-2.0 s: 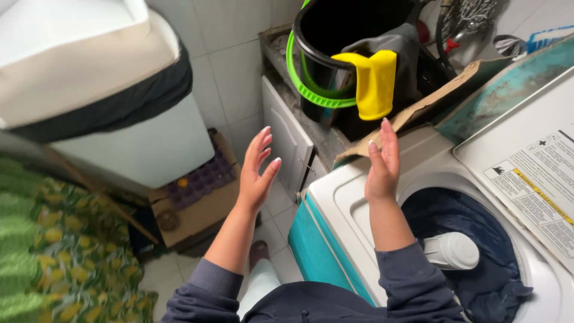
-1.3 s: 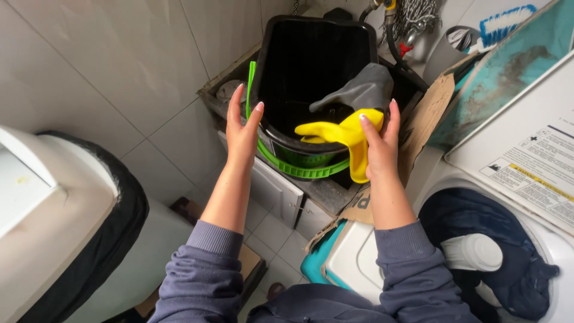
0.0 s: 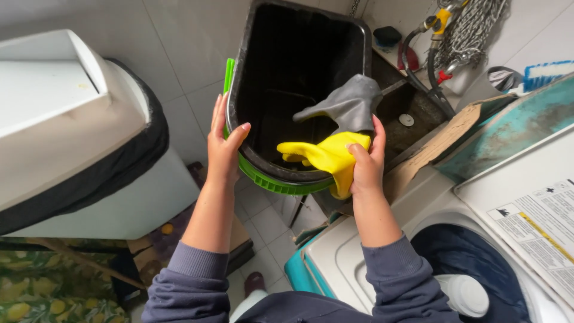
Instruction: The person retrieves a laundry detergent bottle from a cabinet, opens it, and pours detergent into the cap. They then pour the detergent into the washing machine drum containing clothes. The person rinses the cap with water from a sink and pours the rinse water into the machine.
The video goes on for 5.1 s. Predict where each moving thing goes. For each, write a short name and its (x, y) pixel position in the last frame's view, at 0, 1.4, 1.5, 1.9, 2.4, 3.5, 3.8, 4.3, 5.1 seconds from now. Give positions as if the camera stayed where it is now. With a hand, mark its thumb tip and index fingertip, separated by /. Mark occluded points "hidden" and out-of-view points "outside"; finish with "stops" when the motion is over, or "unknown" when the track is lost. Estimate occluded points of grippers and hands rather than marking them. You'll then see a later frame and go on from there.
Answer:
black bucket with green handle and draped gloves: (300, 99) (327, 55) (327, 52) (342, 55) (339, 64) (339, 64) (339, 64) (339, 64) hidden
white cabinet door: (280, 203) (280, 203) (280, 203) (280, 203) (280, 203) (280, 203) (280, 203) (280, 203) (273, 159)
left hand: (251, 125)/(227, 93) (277, 22)/(267, 7) (277, 16)/(268, 4) (296, 26)/(294, 11) (292, 27)/(289, 16) (270, 112)/(264, 90) (270, 140)/(262, 117) (260, 162)/(254, 139) (287, 183)/(283, 164)
right hand: (345, 146)/(372, 116) (347, 60)/(374, 48) (350, 52)/(376, 42) (381, 38)/(391, 39) (357, 48)/(382, 36) (301, 139)/(323, 123) (293, 163)/(312, 149) (279, 182)/(301, 172) (288, 200)/(308, 197)

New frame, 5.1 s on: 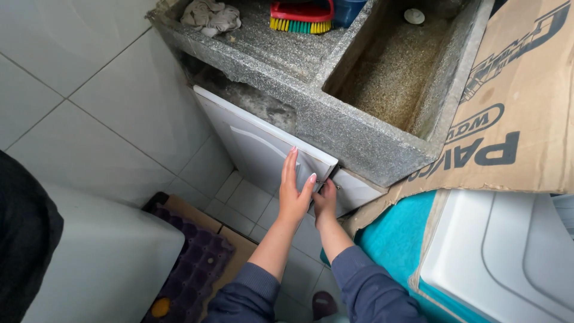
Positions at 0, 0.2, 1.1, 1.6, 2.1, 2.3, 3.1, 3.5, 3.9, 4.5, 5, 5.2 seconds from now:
white cabinet door: (264, 148) (266, 149) (224, 138) (219, 137) (229, 182) stops
left hand: (314, 175)/(296, 149) (316, 176)/(299, 151) (266, 199)/(257, 173) (246, 206)/(243, 183) (298, 205)/(282, 182) (297, 204)/(279, 182) (294, 186)/(278, 173) (293, 181)/(274, 168) (288, 177)/(267, 165) (289, 175)/(269, 162) (286, 175)/(266, 163) (284, 175)/(265, 164)
right hand: (309, 191)/(330, 175) (314, 194)/(341, 178) (296, 214)/(313, 192) (303, 225)/(317, 203) (307, 200)/(327, 182) (307, 194)/(326, 177) (301, 187)/(316, 173) (303, 182)/(311, 172) (297, 176)/(302, 164) (301, 176)/(299, 173) (300, 175)/(303, 179) (303, 183)/(304, 183)

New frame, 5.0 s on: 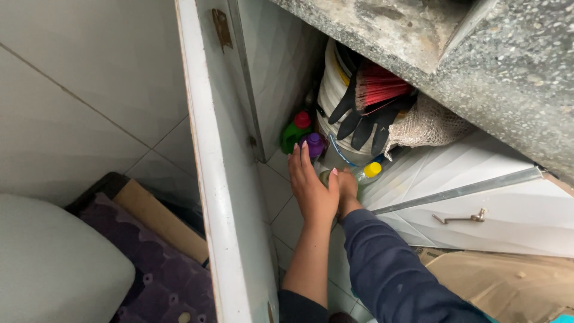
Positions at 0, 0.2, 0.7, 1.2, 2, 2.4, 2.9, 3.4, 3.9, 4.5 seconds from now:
pale yellow detergent bottle: (326, 179) hidden hidden hidden (374, 234) hidden hidden hidden hidden hidden
left hand: (332, 170)/(302, 143) (330, 170)/(300, 145) (330, 172)/(298, 147) (330, 176)/(302, 151) (340, 246)/(345, 188) outside/(528, 175) unknown
right hand: (335, 170)/(337, 176) (339, 183)/(340, 184) (335, 195)/(338, 187) (336, 194)/(337, 187) (336, 180)/(376, 156) (493, 195)/outside unknown

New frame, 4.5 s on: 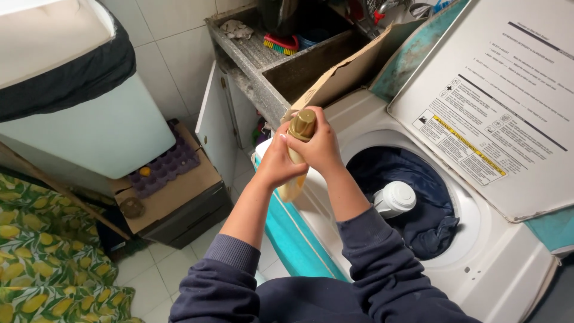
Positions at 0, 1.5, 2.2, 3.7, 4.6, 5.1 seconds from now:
pale yellow detergent bottle: (292, 178) (300, 165) (203, 209) outside outside outside
gold bottle cap: (303, 124) (314, 127) (193, 167) outside outside outside
left hand: (311, 163)/(297, 119) (293, 141)/(292, 154) (181, 181)/(191, 201) outside outside outside
right hand: (285, 139)/(302, 112) (293, 139)/(309, 114) (198, 193)/(193, 153) outside outside unknown

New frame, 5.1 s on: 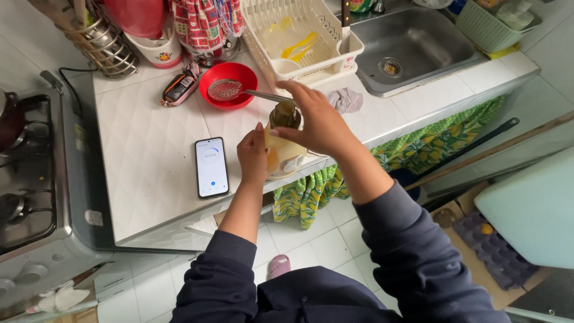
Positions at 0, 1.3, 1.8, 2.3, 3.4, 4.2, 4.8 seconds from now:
right hand: (274, 134)/(276, 82) (277, 123)/(272, 107) (277, 126)/(275, 104) (280, 126)/(283, 101) (281, 121)/(274, 94) (278, 123)/(285, 88) (287, 114)/(291, 83)

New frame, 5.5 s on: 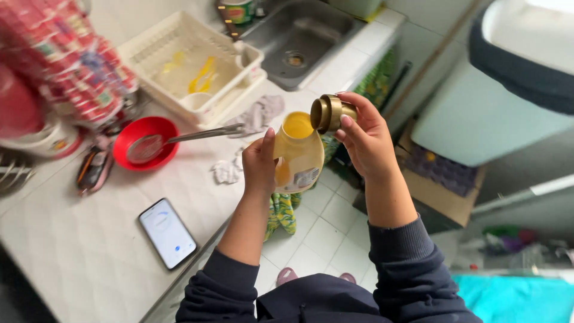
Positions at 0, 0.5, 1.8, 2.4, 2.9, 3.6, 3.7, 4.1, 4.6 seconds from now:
pale yellow detergent bottle: (298, 157) (412, 192) outside outside outside outside outside outside outside
gold bottle cap: (332, 114) (492, 189) outside outside outside outside outside outside outside
left hand: (271, 132)/(279, 150) (402, 157)/(396, 180) outside outside outside outside outside outside outside
right hand: (342, 117)/(342, 97) (475, 208)/(508, 171) outside outside outside outside outside outside outside

